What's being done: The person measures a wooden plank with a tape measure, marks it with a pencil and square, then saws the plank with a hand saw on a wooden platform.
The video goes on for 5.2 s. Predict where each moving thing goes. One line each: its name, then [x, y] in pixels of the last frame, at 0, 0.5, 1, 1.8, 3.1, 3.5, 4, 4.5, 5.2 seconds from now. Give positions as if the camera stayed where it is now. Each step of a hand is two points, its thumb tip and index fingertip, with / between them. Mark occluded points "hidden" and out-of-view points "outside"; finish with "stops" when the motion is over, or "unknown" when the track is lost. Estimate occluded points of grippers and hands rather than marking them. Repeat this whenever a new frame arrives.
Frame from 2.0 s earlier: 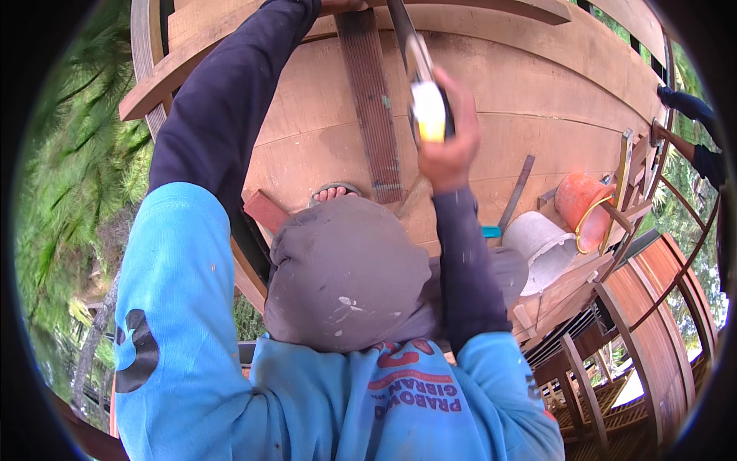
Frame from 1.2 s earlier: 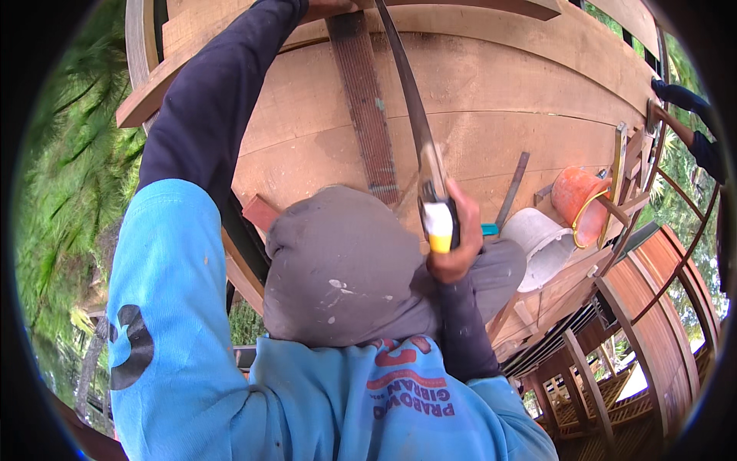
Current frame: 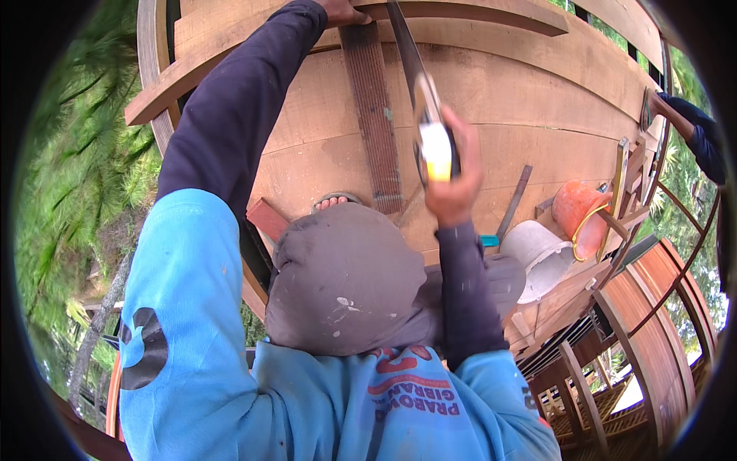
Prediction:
hand saw with black and yellow handle: [424, 90] [429, 98] [426, 110] [422, 99] [410, 50] [435, 153] [437, 153] [435, 157] [406, 22]
right hand: [433, 152]/[444, 108] [435, 160]/[448, 121] [433, 176]/[447, 135] [435, 166]/[445, 120] [423, 102]/[428, 64] [441, 218]/[454, 181] [444, 217]/[462, 179] [440, 221]/[461, 186] [422, 85]/[426, 48]

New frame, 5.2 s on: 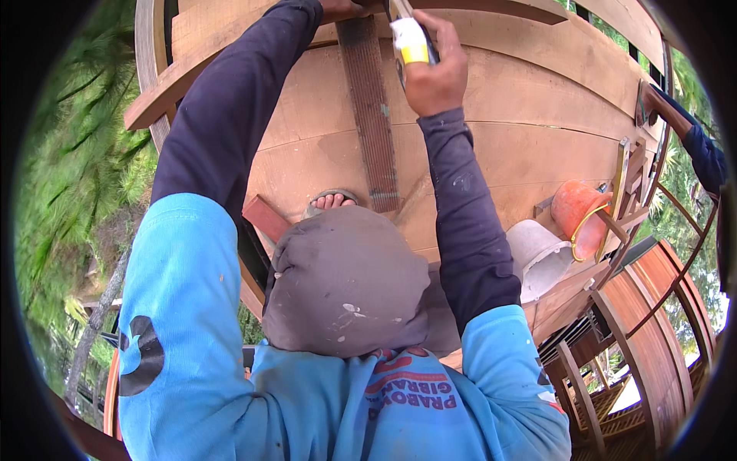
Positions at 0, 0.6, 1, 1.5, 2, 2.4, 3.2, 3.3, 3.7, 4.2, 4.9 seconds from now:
hand saw with black and yellow handle: [402, 14] [401, 44] [397, 7] [399, 9] [398, 9] [432, 145] [404, 54] [430, 151] [402, 40] [397, 26] [433, 154]
right hand: [418, 77]/[422, 40] [419, 101]/[419, 59] [409, 41]/[412, 7] [410, 51]/[416, 13] [408, 48]/[413, 16] [442, 197]/[451, 159] [421, 108]/[427, 71] [442, 218]/[455, 185] [416, 85]/[424, 51] [409, 66]/[417, 33] [439, 205]/[453, 170]

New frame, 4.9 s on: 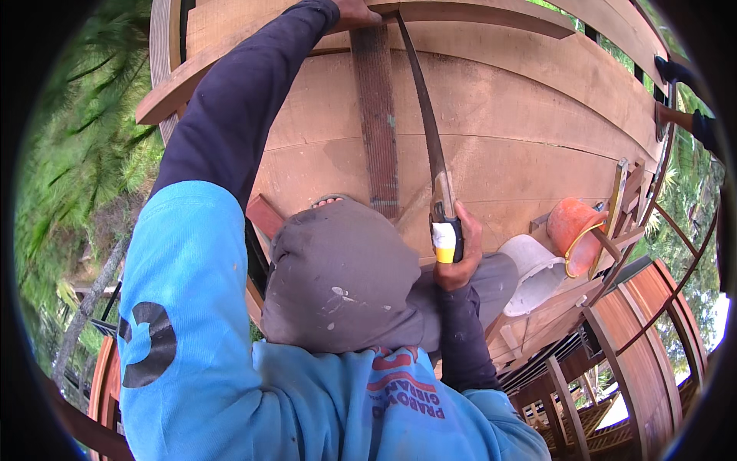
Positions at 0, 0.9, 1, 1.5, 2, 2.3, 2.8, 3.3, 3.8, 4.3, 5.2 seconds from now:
hand saw with black and yellow handle: [439, 173] [421, 76] [441, 166] [441, 158] [436, 140] [419, 35] [427, 44] [422, 62] [429, 86] [435, 111] [428, 128]
left hand: [372, 17]/[356, 3] [368, 19]/[352, 3] [374, 17]/outside [376, 18]/[357, 1] [374, 15]/outside [379, 18]/[363, 0] [388, 22]/[372, 2] [377, 21]/[361, 1] [377, 19]/[360, 0] [378, 21]/[361, 1] [374, 14]/outside
right hand: [441, 223]/[457, 191] [431, 133]/[438, 92] [440, 223]/[458, 190] [443, 218]/[460, 187] [439, 201]/[457, 166] [427, 66]/[438, 38] [437, 83]/[447, 52] [433, 111]/[440, 74] [441, 137]/[445, 100] [433, 163]/[450, 132] [431, 179]/[445, 151]

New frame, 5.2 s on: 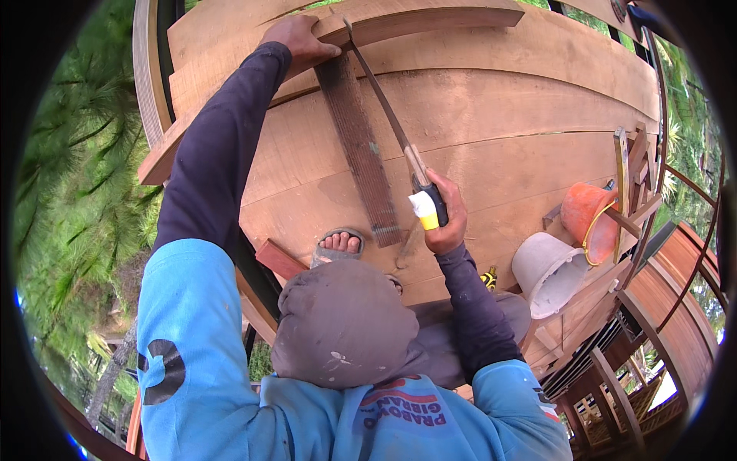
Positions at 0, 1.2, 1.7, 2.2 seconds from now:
hand saw with black and yellow handle: [407, 146] [382, 90] [377, 83] [389, 113]
right hand: [420, 197]/[428, 166] [385, 132]/[399, 103] [381, 127]/[393, 96] [392, 163]/[406, 132]

